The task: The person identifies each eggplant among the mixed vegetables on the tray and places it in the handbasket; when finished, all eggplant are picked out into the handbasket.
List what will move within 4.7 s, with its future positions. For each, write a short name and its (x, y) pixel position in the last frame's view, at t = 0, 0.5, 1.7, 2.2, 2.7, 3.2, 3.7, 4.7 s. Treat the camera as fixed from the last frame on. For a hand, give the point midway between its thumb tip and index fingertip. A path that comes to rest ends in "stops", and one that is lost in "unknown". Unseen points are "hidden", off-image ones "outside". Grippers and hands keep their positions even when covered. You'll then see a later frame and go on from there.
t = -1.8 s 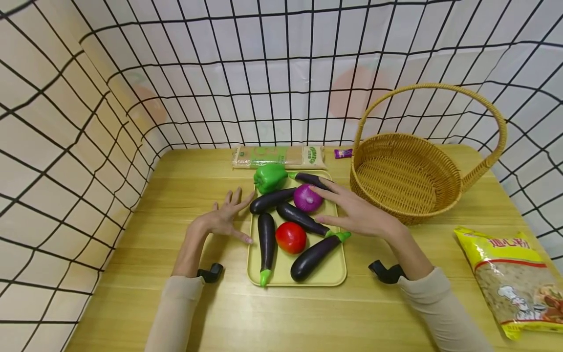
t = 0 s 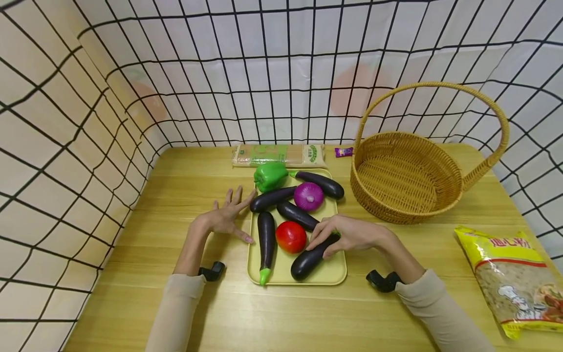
dark purple eggplant with green stem: (314, 256) (324, 239) (399, 154) (407, 156) (401, 160) (398, 162) (391, 160) (391, 160)
right hand: (318, 254) (328, 237) (399, 150) (403, 149) (398, 154) (399, 156) (397, 146) (327, 206)

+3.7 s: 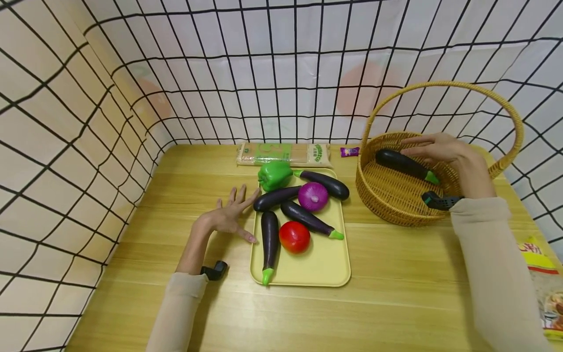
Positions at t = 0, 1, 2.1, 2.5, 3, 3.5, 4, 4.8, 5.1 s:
dark purple eggplant with green stem: (309, 218) (309, 218) (309, 218) (307, 221) (312, 216) (347, 180) (385, 167) (401, 168) (399, 169)
right hand: (405, 146) (331, 207) (311, 216) (310, 216) (316, 213) (353, 178) (388, 162) (400, 162) (401, 164)

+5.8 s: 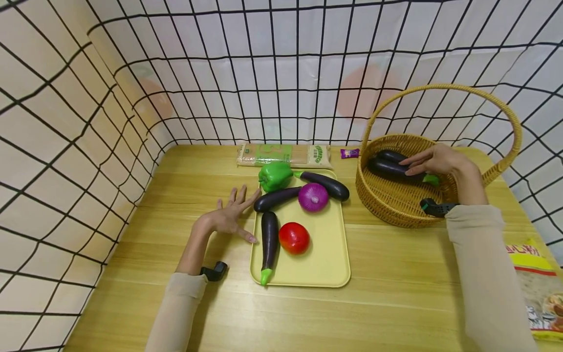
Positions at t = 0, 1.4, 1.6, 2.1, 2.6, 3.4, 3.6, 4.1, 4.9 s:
dark purple eggplant with green stem: (325, 183) (325, 183) (325, 183) (325, 183) (324, 183) (324, 182) (322, 174) (363, 156) (402, 175)
right hand: (405, 168) (370, 153) (347, 159) (324, 173) (323, 176) (323, 175) (324, 168) (363, 149) (398, 167)

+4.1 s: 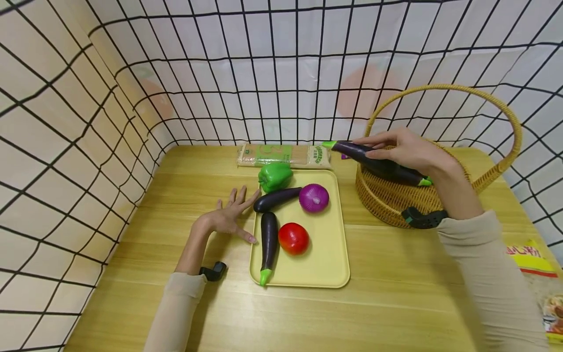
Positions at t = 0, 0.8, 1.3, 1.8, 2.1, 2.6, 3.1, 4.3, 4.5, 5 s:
dark purple eggplant with green stem: (362, 156) (401, 176) (399, 181) (395, 187) stops
dark purple eggplant with green stem: (269, 244) (269, 244) (269, 244) (269, 244) (269, 244) (269, 244) (269, 244) (270, 248) (269, 248) (264, 224)
right hand: (362, 149) (398, 167) (394, 175) (394, 180) (388, 171) (312, 205) (273, 241) (272, 256) (271, 255) (265, 229)

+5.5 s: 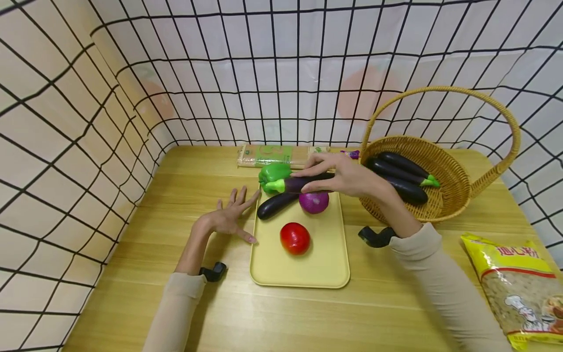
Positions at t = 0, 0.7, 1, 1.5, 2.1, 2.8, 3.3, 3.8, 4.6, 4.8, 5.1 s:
dark purple eggplant with green stem: (305, 183) (391, 161) (399, 175) (399, 188) (398, 195) (395, 199) stops
right hand: (303, 184) (386, 158) (390, 167) (383, 177) (380, 185) (368, 168) (295, 191) (274, 204) (275, 209) stops

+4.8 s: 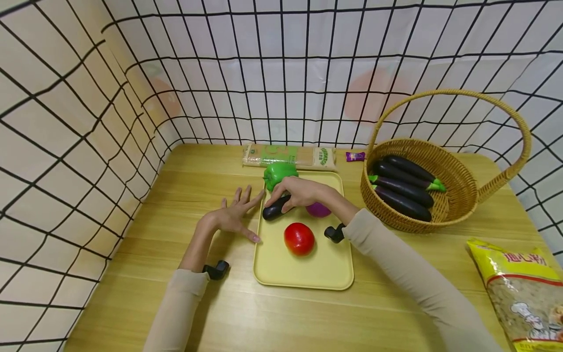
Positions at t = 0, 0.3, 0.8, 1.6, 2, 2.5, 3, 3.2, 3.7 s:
dark purple eggplant with green stem: (281, 202) (280, 203) (285, 188) (353, 166) (396, 169) (402, 177) (403, 177) (403, 177) hidden
right hand: (279, 210) (277, 210) (280, 195) (342, 165) (380, 164) (387, 169) stops

